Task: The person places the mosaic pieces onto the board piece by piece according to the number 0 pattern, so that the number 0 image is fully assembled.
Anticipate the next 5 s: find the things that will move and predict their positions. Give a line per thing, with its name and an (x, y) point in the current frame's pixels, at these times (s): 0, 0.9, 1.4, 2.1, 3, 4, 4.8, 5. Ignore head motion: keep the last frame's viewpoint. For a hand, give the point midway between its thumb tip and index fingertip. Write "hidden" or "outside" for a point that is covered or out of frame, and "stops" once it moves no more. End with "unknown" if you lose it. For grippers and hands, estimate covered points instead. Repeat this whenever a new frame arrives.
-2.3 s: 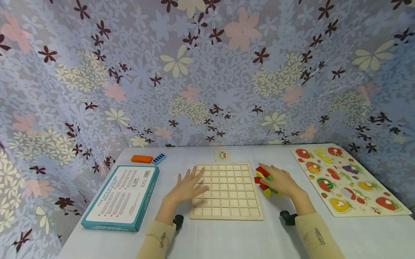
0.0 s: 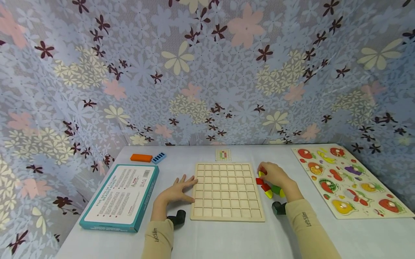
yellow quarter-circle mosaic piece: (261, 174) (259, 173) (255, 170) (246, 169) (230, 170) (218, 172) stops
right hand: (264, 174) (262, 173) (257, 171) (249, 167) (234, 167) (223, 168) (221, 170) (221, 171)

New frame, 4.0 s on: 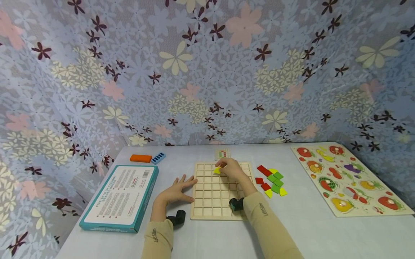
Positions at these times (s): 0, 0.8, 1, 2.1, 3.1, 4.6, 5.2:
right hand: (223, 168) (221, 170) (221, 171) (224, 170) (244, 170) (261, 179) (260, 178)

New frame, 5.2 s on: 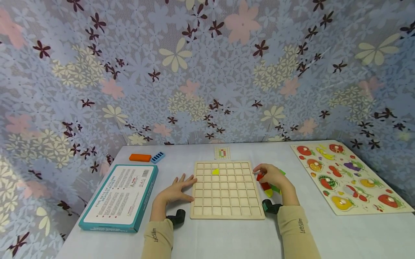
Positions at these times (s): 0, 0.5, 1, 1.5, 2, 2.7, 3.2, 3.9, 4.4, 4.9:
yellow quarter-circle mosaic piece: (273, 169) (273, 169) (273, 169) (273, 169) (273, 169) (273, 169) (273, 168) (274, 168) (271, 166) (262, 165)
right hand: (260, 176) (259, 169) (259, 171) (265, 176) (267, 172) (276, 170) (277, 168) (277, 170) (275, 167) (267, 165)

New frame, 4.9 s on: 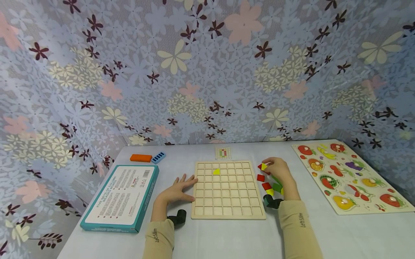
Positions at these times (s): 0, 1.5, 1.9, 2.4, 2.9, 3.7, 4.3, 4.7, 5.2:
yellow quarter-circle mosaic piece: (264, 167) (245, 170) (238, 170) (234, 170) stops
right hand: (268, 166) (249, 167) (243, 168) (238, 167) (237, 169) (237, 170) (245, 168) (253, 167) (259, 171)

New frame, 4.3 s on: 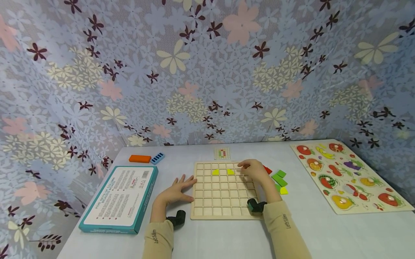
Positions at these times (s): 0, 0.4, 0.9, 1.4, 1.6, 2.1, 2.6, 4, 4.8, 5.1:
red square mosaic piece: (260, 178) (260, 178) (260, 178) (260, 178) (260, 177) (260, 177) (260, 175) (249, 168) (237, 170) (232, 170)
right hand: (244, 167) (252, 167) (258, 170) (262, 175) (262, 176) (262, 175) (262, 174) (254, 166) (242, 167) (237, 167)

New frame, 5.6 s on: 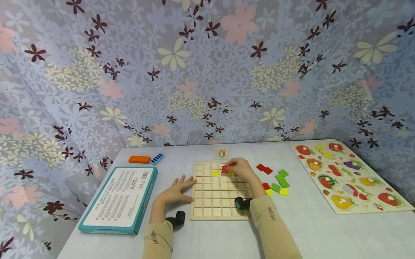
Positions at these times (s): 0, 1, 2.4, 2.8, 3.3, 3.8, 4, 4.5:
right hand: (231, 166) (230, 169) (240, 166) (244, 166) (251, 165) (259, 165) (264, 165) (270, 167)

